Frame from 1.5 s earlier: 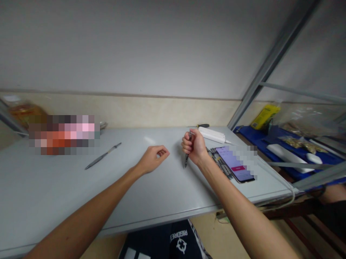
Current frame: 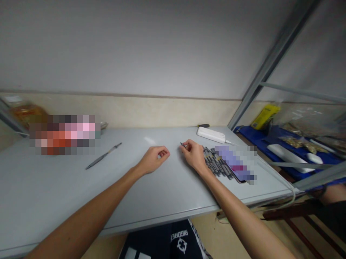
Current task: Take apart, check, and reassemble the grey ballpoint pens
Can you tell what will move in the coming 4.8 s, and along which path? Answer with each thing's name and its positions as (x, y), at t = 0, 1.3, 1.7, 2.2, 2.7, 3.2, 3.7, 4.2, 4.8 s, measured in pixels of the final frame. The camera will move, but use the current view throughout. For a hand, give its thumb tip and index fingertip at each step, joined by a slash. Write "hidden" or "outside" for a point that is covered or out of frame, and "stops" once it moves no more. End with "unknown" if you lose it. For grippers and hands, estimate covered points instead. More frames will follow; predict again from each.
grey ballpoint pen: (104, 155) (104, 155) (104, 155) (104, 155) (104, 155) (104, 155) (119, 152) (169, 153) (174, 146)
left hand: (169, 154)/(169, 157) (169, 155)/(170, 158) (169, 155)/(170, 158) (168, 155)/(169, 158) (167, 153)/(168, 156) (132, 144)/(135, 140) (136, 144)/(142, 138) (172, 156)/(176, 149) (165, 148)/(165, 146)
right hand: (182, 146)/(182, 147) (180, 148)/(180, 150) (180, 148)/(181, 151) (190, 148)/(193, 148) (190, 148)/(194, 145) (180, 153)/(179, 150) (178, 155)/(176, 152) (174, 156)/(173, 157) (181, 151)/(181, 143)

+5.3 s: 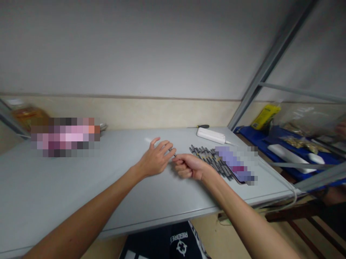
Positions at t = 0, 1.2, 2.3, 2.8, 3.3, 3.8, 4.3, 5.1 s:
grey ballpoint pen: (173, 155) (169, 153) (169, 148) stops
left hand: (168, 157)/(174, 153) (168, 155)/(167, 153) (161, 145)/(159, 148) (159, 144)/(157, 145) (160, 143)/(158, 146) (159, 142)/(157, 146) (157, 139)/(155, 149) (160, 143)/(159, 147)
right hand: (172, 161)/(181, 164) (171, 155)/(173, 154) (176, 152)/(175, 150) (179, 147)/(179, 143) (181, 146)/(179, 147) (181, 146)/(180, 145) (185, 146)/(187, 137) (181, 146)/(181, 148)

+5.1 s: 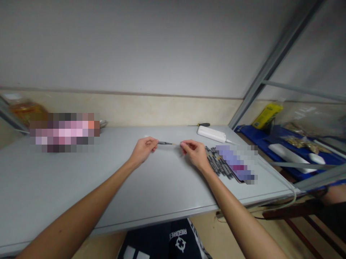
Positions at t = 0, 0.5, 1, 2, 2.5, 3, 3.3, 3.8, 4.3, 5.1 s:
grey ballpoint pen: (171, 144) (172, 142) (170, 144) (172, 147) (173, 148) (174, 147) (176, 145) (197, 145) (193, 148) (194, 147)
left hand: (160, 140)/(158, 145) (162, 143)/(159, 143) (160, 141)/(158, 143) (160, 143)/(159, 145) (164, 148)/(164, 152) (165, 148)/(166, 152) (168, 150)/(168, 151) (166, 149)/(169, 151) (158, 141)/(156, 151) (152, 138)/(150, 146)
right hand: (181, 143)/(181, 145) (183, 142)/(181, 142) (180, 143)/(180, 150) (181, 143)/(183, 155) (181, 142)/(183, 152) (181, 143)/(184, 152) (183, 140)/(186, 148) (206, 128)/(199, 137) (198, 124)/(201, 139) (200, 124)/(204, 139)

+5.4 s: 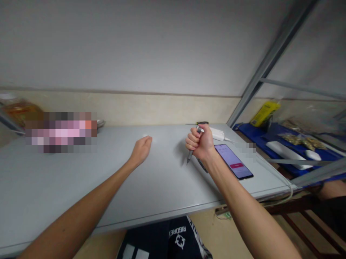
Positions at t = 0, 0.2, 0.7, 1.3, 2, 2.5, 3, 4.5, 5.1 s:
grey ballpoint pen: (194, 146) (194, 146) (193, 147) (185, 146) hidden hidden hidden hidden hidden
bunch of grey ballpoint pens: (217, 159) (217, 159) (217, 159) (217, 159) (207, 156) (205, 156) (205, 158) (190, 146) (196, 137)
left hand: (152, 138)/(149, 145) (152, 138)/(149, 146) (153, 138)/(150, 146) (154, 139)/(151, 147) (157, 141)/(152, 148) (157, 141)/(153, 149) (157, 141)/(153, 149) (160, 143)/(155, 151) (160, 144)/(156, 152)
right hand: (199, 122)/(203, 136) (200, 122)/(202, 137) (195, 124)/(198, 138) (182, 146)/(179, 144) (188, 152)/(199, 141) (188, 154)/(201, 143) (189, 154)/(194, 145) (186, 147)/(184, 135) (191, 140)/(192, 124)

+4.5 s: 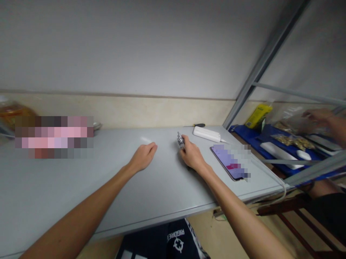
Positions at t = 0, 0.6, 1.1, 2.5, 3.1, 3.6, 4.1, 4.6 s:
bunch of grey ballpoint pens: (187, 149) (192, 140) (207, 141) (207, 146) (199, 156) (194, 165) (188, 149) (174, 146)
left hand: (157, 146)/(152, 154) (157, 147)/(154, 155) (158, 148)/(154, 156) (159, 148)/(154, 156) (159, 148)/(155, 156) (159, 148)/(154, 156) (159, 148)/(156, 157) (163, 151)/(162, 145)
right hand: (183, 149)/(181, 137) (188, 142)/(189, 127) (199, 140)/(210, 127) (197, 144)/(208, 132) (190, 160)/(193, 150) (193, 172)/(196, 170) (182, 151)/(186, 155) (165, 143)/(171, 144)

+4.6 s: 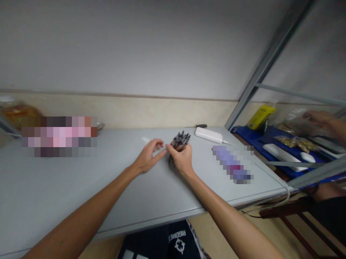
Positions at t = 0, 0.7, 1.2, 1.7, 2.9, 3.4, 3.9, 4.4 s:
bunch of grey ballpoint pens: (178, 147) (163, 150) (159, 150) (159, 151) hidden (118, 160) (120, 162) (117, 163)
grey ballpoint pen: hidden hidden hidden hidden hidden (128, 163) (132, 174) (142, 169)
left hand: (165, 151)/(164, 145) (173, 154)/(172, 143) (171, 150)/(171, 149) (171, 156)/(166, 150) unknown
right hand: (168, 144)/(173, 144) (159, 158)/(159, 144) (154, 160)/(153, 152) (149, 169)/(157, 149) (151, 168)/(158, 152) (151, 168)/(155, 156) (148, 172)/(143, 162) (152, 168)/(151, 166)

